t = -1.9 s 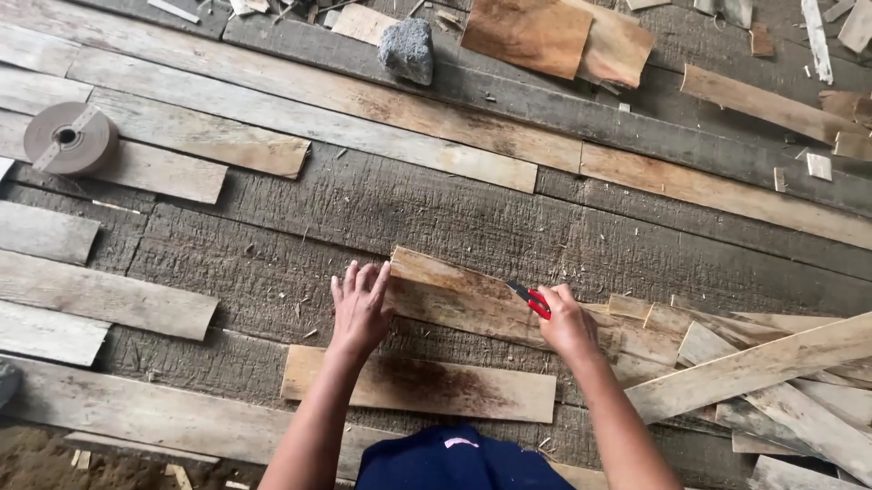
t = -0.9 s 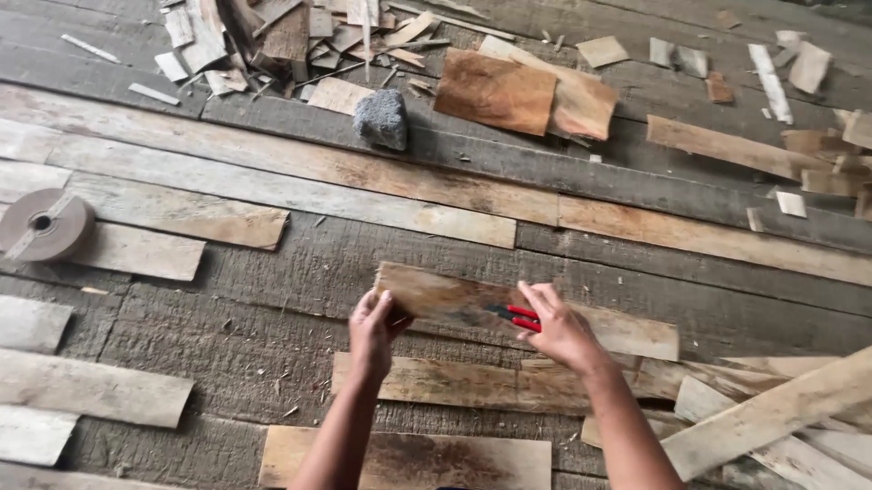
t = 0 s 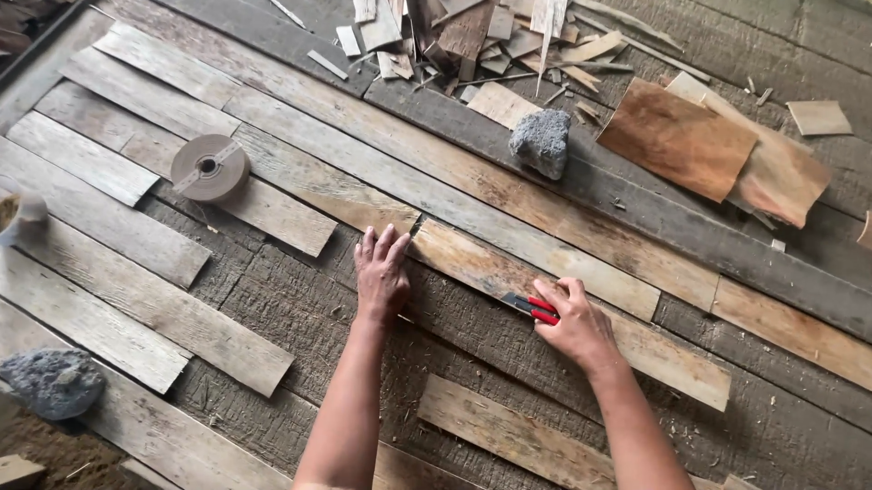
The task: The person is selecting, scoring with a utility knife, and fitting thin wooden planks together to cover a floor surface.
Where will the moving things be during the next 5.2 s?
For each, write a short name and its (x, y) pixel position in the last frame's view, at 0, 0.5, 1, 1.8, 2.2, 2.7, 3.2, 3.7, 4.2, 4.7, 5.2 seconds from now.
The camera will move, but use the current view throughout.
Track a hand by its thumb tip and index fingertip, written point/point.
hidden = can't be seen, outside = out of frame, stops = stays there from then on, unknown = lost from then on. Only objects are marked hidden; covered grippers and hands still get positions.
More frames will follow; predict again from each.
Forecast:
red utility knife: (538, 309) (530, 306) (526, 302) (680, 355) (694, 377) (686, 374) (691, 379) (685, 379) (716, 394) (574, 471) (588, 465)
plank with orange end and dark speckles: (570, 313) (563, 305) (551, 296) (543, 291) (554, 296) (547, 292) (542, 287) stops
tan plank with a ragged edge: (552, 446) (552, 446) (552, 446) (552, 446) (552, 446) (552, 446) (552, 446) (552, 446) (552, 446) (551, 438) (561, 429)
left hand: (397, 267)/(409, 235) (422, 263)/(412, 240) (423, 259)/(413, 233) (422, 258)/(411, 234) (422, 255)/(409, 230) (424, 255)/(414, 230) (421, 253)/(411, 227) (419, 255)/(410, 229) (410, 269)/(397, 235) outside/(466, 469) outside/(463, 483)
right hand: (538, 322)/(536, 283) (531, 319)/(529, 278) (533, 315)/(529, 278) (675, 358)/(682, 344) (687, 391)/(687, 382) (681, 389)/(690, 366) (685, 393)/(689, 369) (677, 393)/(678, 370) (703, 401)/(706, 378) (586, 482)/(584, 426) (584, 487)/(597, 453)

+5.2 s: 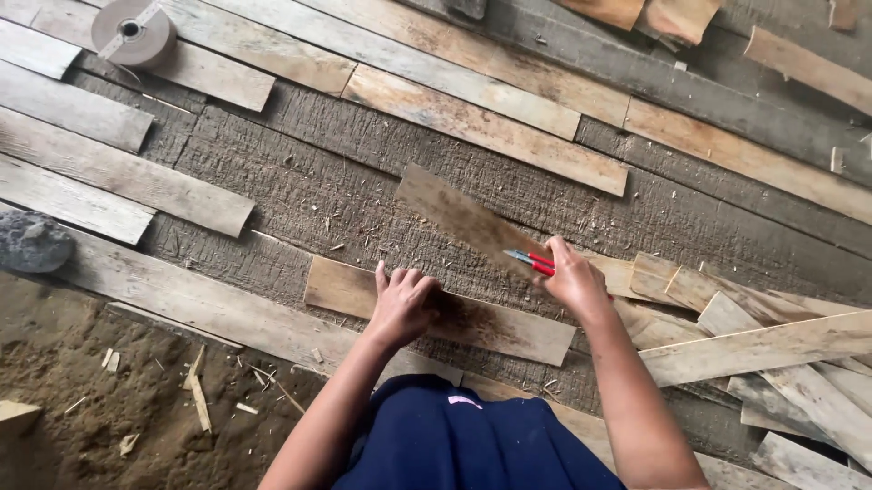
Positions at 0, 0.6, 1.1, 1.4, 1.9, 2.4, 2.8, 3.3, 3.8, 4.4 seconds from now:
red utility knife: (540, 264) (526, 258) (479, 257) (477, 227) (471, 193) (454, 174) (445, 164) (498, 168) (530, 174) (592, 220)
tan plank with a ragged edge: (518, 248) (514, 249) (426, 229) (389, 196) (416, 158) (363, 99) (351, 70) (335, 43) (342, 40) (381, 43)
left hand: (436, 320)/(434, 289) (438, 310)/(441, 282) (378, 217)/(379, 232) (348, 195)/(359, 205) (318, 177)/(308, 154) (262, 125)/(266, 92) (279, 116)/(271, 91) (290, 97)/(266, 82) (295, 100)/(262, 85) (381, 165)/(379, 165)
right hand: (538, 281)/(547, 254) (535, 271)/(535, 259) (473, 265)/(476, 244) (461, 238)/(477, 191) (465, 203)/(479, 164) (445, 180)/(457, 141) (436, 172)/(449, 131) (489, 168)/(511, 155) (510, 175)/(524, 176) (581, 192)/(601, 196)

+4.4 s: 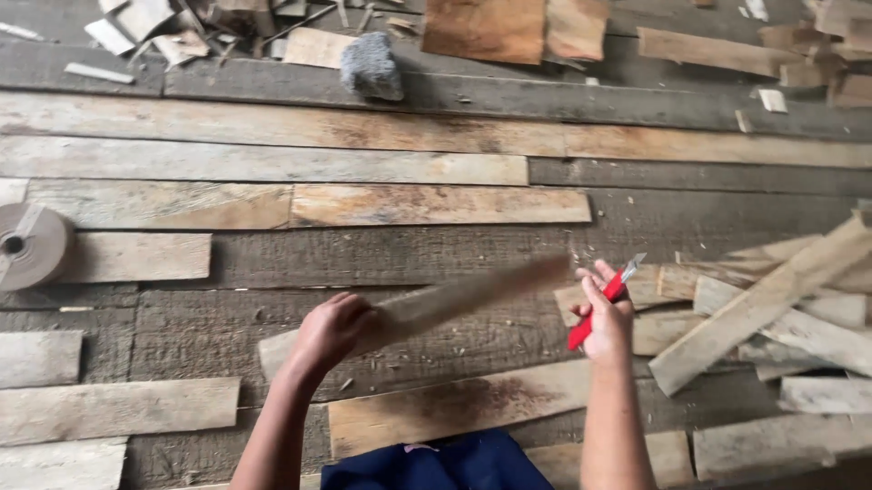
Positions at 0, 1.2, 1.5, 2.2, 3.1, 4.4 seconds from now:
red utility knife: (605, 299) (721, 356) (692, 387) (623, 370) (322, 257) (314, 277)
tan plank with a ragged edge: (416, 313) (673, 237) stops
golden rough-grained plank: (763, 302) (802, 321) (770, 359) (565, 329) (360, 297) (336, 262)
left hand: (378, 315)/(374, 313) (546, 384)/(556, 351) (636, 390)/(647, 367) (367, 336)/(372, 320) (188, 326)/(167, 285) (193, 283)/(182, 261)
right hand: (588, 278)/(601, 268) (721, 336)/(720, 335) (686, 361)/(688, 359) (614, 360)/(623, 326) (329, 275)/(312, 252) (316, 287)/(299, 258)

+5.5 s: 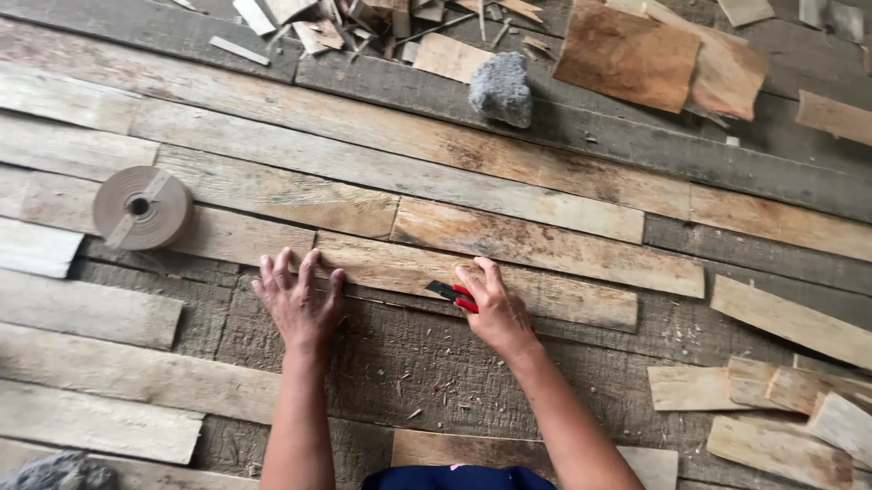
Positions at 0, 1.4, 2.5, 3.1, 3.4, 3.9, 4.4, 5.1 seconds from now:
red utility knife: (461, 297) (529, 262) (558, 276) (706, 422) (748, 437) (707, 310) (665, 302) (614, 379)
plank with orange end and dark speckles: (549, 249) (549, 249) (549, 249) (549, 249) (549, 249) (549, 249) (548, 275) (459, 365)
golden rough-grained plank: (476, 282) (480, 299) stops
left hand: (341, 271)/(315, 250) (360, 262)/(343, 233) (438, 272)/(437, 239) (606, 482)/(616, 455) outside/(637, 460) (607, 429)/(606, 398) (585, 390)/(585, 356) (430, 381)/(441, 381)
right hand: (458, 302)/(456, 266) (534, 265)/(535, 247) (554, 282)/(562, 264) (710, 437)/(717, 416) (755, 457)/(755, 426) (703, 327)/(714, 300) (676, 321)/(665, 271) (615, 391)/(604, 343)

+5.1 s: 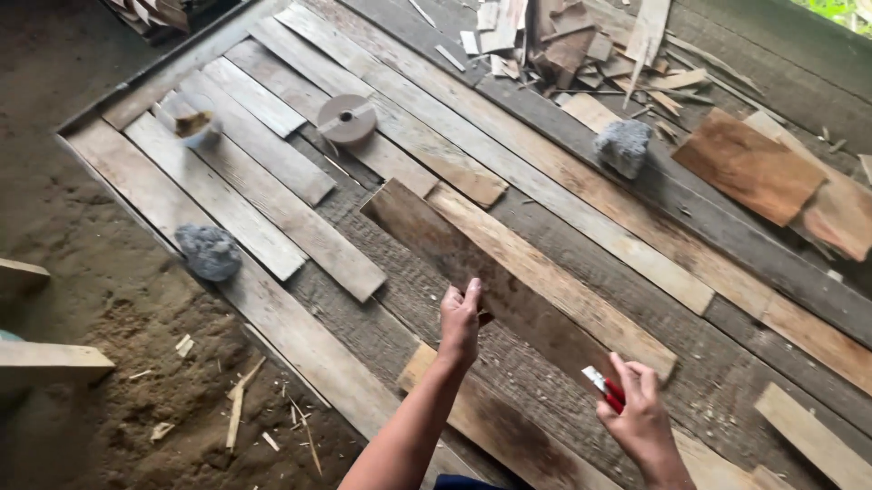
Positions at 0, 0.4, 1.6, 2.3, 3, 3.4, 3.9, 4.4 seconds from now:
red utility knife: (609, 392) (516, 278) (519, 299) (528, 341) (496, 332) (489, 321) stops
plank with orange end and dark speckles: (497, 293) (432, 183) (423, 238) (409, 222) (393, 212) (385, 202) stops
left hand: (474, 283)/(480, 293) (412, 174)/(404, 139) (302, 158)/(302, 152) (325, 164)/(314, 149) (322, 163)/(306, 146) (322, 161)/(306, 144) (312, 155)/(304, 140) (296, 132)/(287, 118)
right hand: (605, 405)/(615, 356) (509, 263)/(513, 231) (496, 293)/(496, 287) (510, 331)/(535, 341) (486, 310)/(502, 313) (480, 301)/(492, 301) (472, 294)/(486, 293) (474, 298)/(494, 298)

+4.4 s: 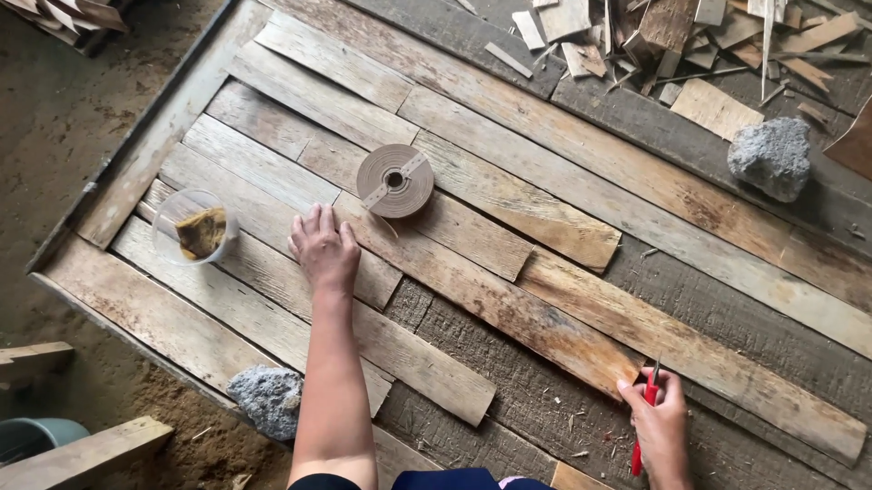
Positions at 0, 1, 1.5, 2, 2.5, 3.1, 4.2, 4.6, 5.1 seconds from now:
red utility knife: (646, 408) (637, 389) (640, 388) (650, 388) (643, 417) (684, 448) outside outside outside
plank with orange end and dark speckles: (484, 294) (477, 289) (460, 282) (458, 273) (466, 288) (502, 310) (577, 379) (575, 396) (583, 418)
wide plank with dark brown stain: (583, 480) (583, 480) (583, 480) (583, 480) (583, 480) (583, 480) (583, 480) (583, 480) outside
left hand: (347, 225)/(328, 206) (379, 223)/(328, 198) (372, 222)/(337, 191) (533, 330)/(517, 276) (536, 347)/(515, 288) (531, 379)/(530, 378) (591, 415)/(590, 423) (589, 448)/(588, 436) (597, 476)/(587, 445)
right hand: (623, 386)/(642, 375) (615, 381)/(637, 372) (619, 380)/(642, 369) (626, 376)/(640, 374) (621, 381)/(625, 385) (669, 418)/(672, 403) outside outside outside

